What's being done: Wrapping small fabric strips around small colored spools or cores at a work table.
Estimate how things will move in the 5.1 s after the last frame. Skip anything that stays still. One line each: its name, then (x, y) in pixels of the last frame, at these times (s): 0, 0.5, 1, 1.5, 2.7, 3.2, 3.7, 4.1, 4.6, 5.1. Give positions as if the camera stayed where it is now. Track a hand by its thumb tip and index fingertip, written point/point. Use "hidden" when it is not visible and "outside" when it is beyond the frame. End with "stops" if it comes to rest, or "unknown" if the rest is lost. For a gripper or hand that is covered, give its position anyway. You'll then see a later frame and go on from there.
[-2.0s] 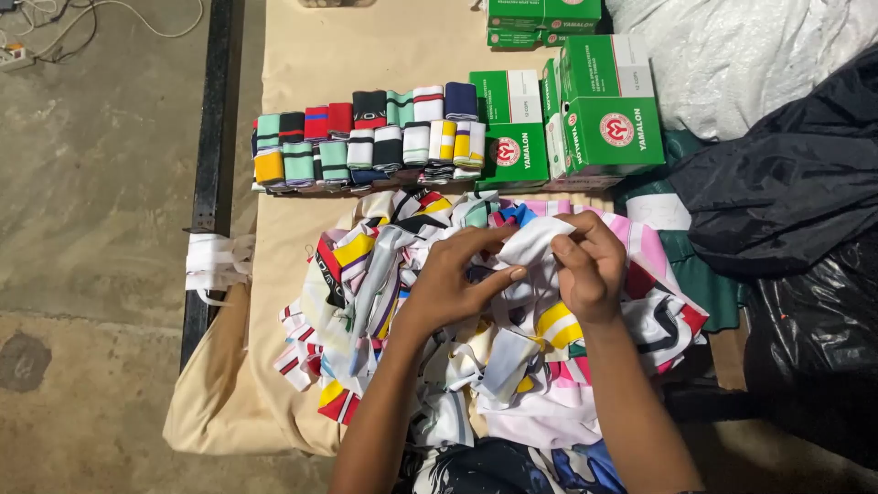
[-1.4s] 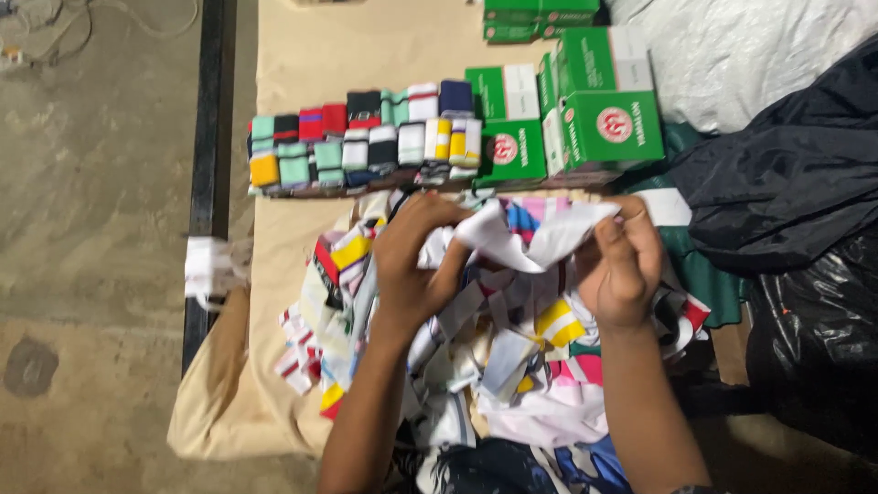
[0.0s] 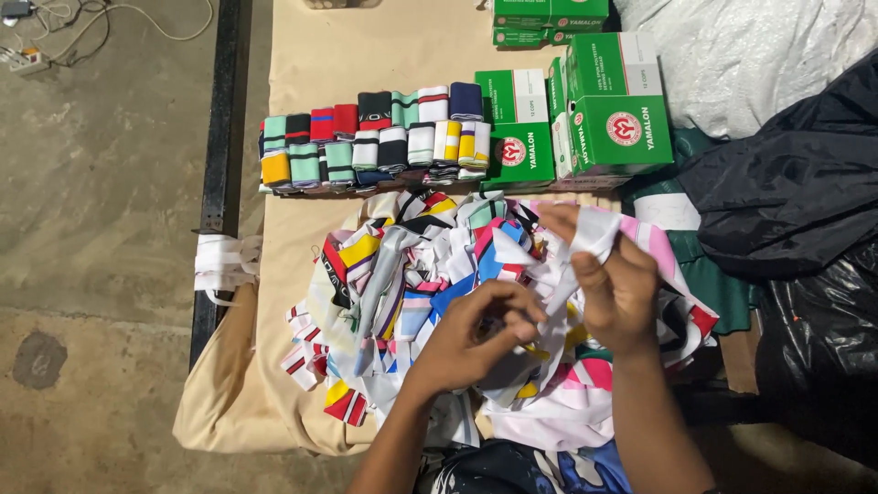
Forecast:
white fabric strip: (576, 261) (498, 263) (476, 259) (482, 249) (484, 240) (490, 248) (493, 247) (497, 260) (490, 254) (489, 257)
left hand: (537, 334)/(533, 306) (489, 287)/(481, 297) (426, 237)/(403, 222) (456, 245)/(424, 246) (497, 245)/(488, 243) (490, 252)/(490, 251) (488, 245)/(487, 240) (479, 251)/(499, 245) (487, 245)/(492, 240) (485, 242)/(488, 243)
right hand: (575, 248)/(546, 221) (525, 259)/(520, 289) (512, 297)/(501, 262) (522, 256)/(496, 244) (505, 237)/(486, 227) (512, 243)/(502, 236) (505, 247)/(500, 238) (520, 244)/(506, 238) (499, 248)/(499, 225) (497, 255)/(495, 248)

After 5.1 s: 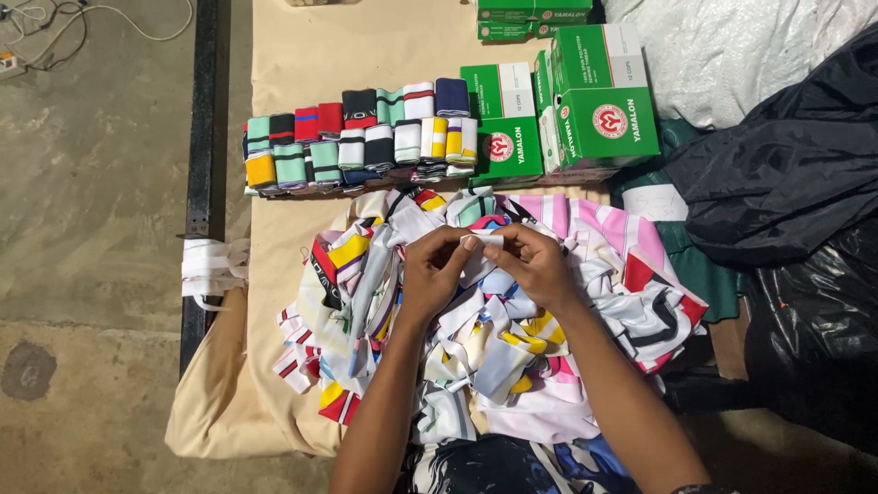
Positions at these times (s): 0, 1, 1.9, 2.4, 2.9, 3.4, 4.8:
white fabric strip: (481, 252) (491, 254) (484, 247) (524, 230) (555, 217) (526, 234) (497, 262)
left hand: (477, 237)/(480, 238) (470, 237)/(480, 223) (483, 244)/(478, 237) (510, 269)/(497, 256) (531, 312)/(509, 310) (518, 268)/(497, 224) (493, 238)/(494, 232)
right hand: (489, 250)/(487, 243) (513, 244)/(501, 237) (496, 250)/(495, 226) (550, 222)/(549, 213) (590, 184)/(598, 175) (543, 219)/(547, 205) (512, 245)/(520, 225)

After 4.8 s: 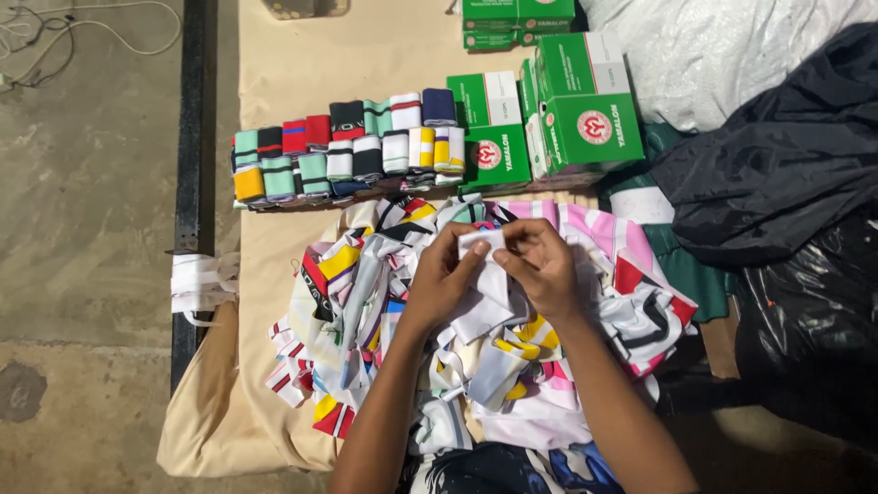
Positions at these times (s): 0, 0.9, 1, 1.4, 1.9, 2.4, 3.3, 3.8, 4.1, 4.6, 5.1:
white fabric strip: (486, 269) (487, 271) (489, 269) (516, 244) (563, 201) (605, 174) (513, 252) (498, 251) (492, 262) stops
left hand: (481, 245)/(482, 239) (467, 248)/(468, 229) (468, 245)/(466, 222) (514, 292)/(501, 289) (512, 328)/(496, 336) (449, 333)/(436, 347) (517, 302)/(506, 246) (480, 241)/(487, 228) (465, 235)/(476, 225) stops
right hand: (501, 252)/(508, 231) (512, 251)/(498, 241) (522, 245)/(500, 237) (530, 223)/(545, 207) (622, 134)/(651, 120) (704, 99)/(741, 92) (524, 224)/(534, 203) (498, 232)/(503, 207) (493, 241)/(493, 217) (491, 245)/(490, 226) (486, 249)/(486, 226)

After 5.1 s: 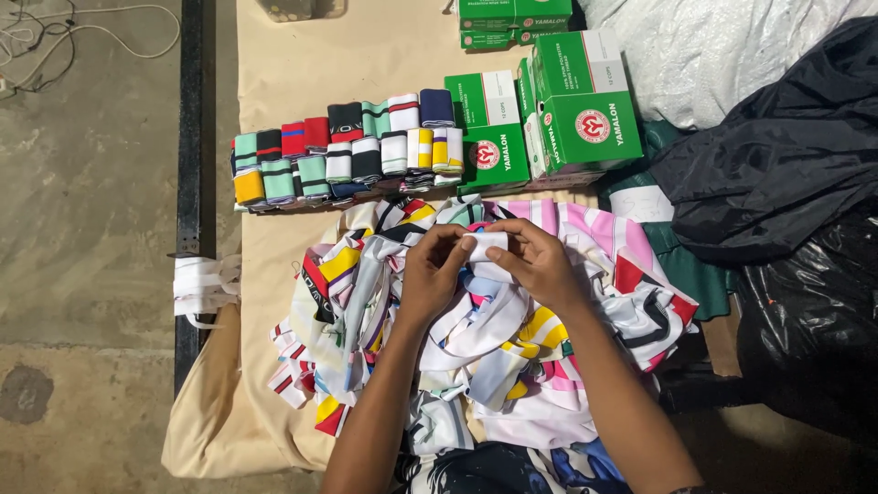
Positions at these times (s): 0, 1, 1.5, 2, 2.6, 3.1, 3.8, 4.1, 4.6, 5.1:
left hand: (469, 240)/(471, 232) (456, 237)/(475, 226) (477, 252)/(478, 241) (473, 243)/(478, 240) (473, 253)/(471, 236) (476, 255)/(477, 247) (473, 253)/(470, 241) (482, 259)/(478, 242) stops
right hand: (487, 251)/(487, 228) (510, 247)/(500, 236) (493, 250)/(488, 237) (489, 244)/(484, 232) (495, 254)/(493, 239) (513, 260)/(494, 246) (488, 259)/(484, 243) (498, 250)/(491, 240) (489, 253)/(484, 246) (493, 256)/(490, 248)

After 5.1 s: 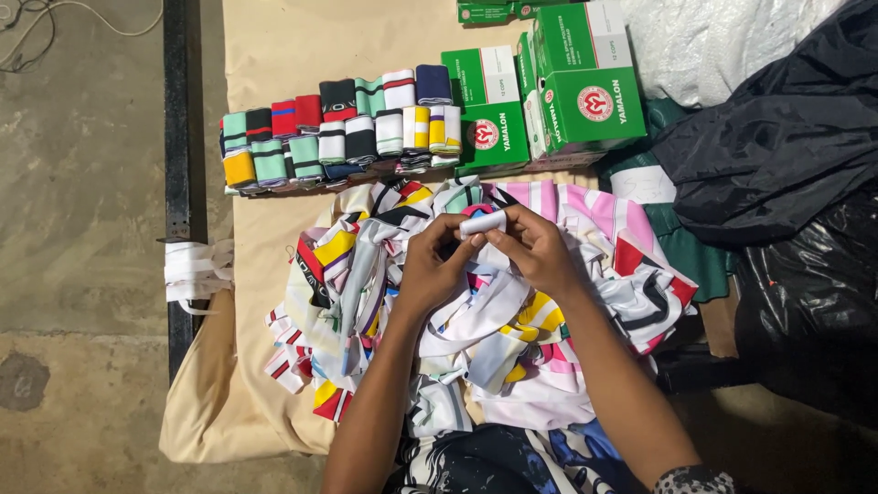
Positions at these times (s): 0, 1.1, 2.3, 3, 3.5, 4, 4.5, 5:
right hand: (494, 237)/(490, 228) (493, 231)/(486, 221) (506, 236)/(498, 227) (491, 230)/(493, 224) (501, 228)/(501, 215) (519, 238)/(519, 226) (487, 226)/(479, 218) (488, 237)/(483, 228)

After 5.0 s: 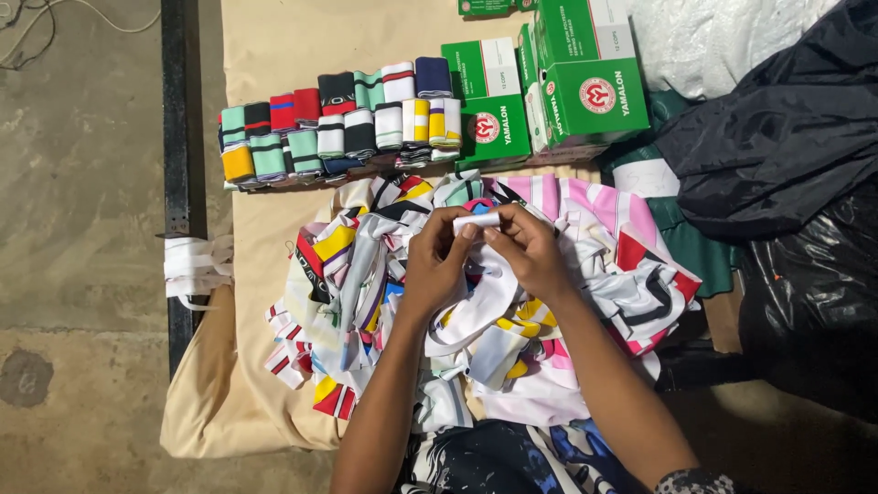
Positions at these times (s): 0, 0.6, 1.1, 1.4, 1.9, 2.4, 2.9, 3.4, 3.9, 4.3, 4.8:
white fabric strip: (481, 239) (477, 250) (476, 246) (477, 235) (477, 235) (473, 244) (470, 242) (513, 214) (514, 223) (505, 226) (485, 232)
left hand: (469, 226)/(472, 218) (447, 225)/(467, 215) (469, 235)/(470, 224) (473, 235)/(471, 220) (468, 235)/(467, 217) (470, 234)/(469, 224) (467, 229)/(465, 218) (495, 263)/(492, 256) (548, 351)/(543, 343) (506, 229)/(485, 195) (477, 220)/(481, 217)
right hand: (486, 232)/(481, 224) (502, 231)/(485, 219) (481, 235)/(483, 198) (485, 236)/(479, 225) (489, 234)/(486, 220) (498, 236)/(481, 225) (484, 239)/(480, 221) (547, 196)/(545, 187) (543, 192)/(543, 181) (522, 215)/(520, 206) (499, 223)/(496, 214)

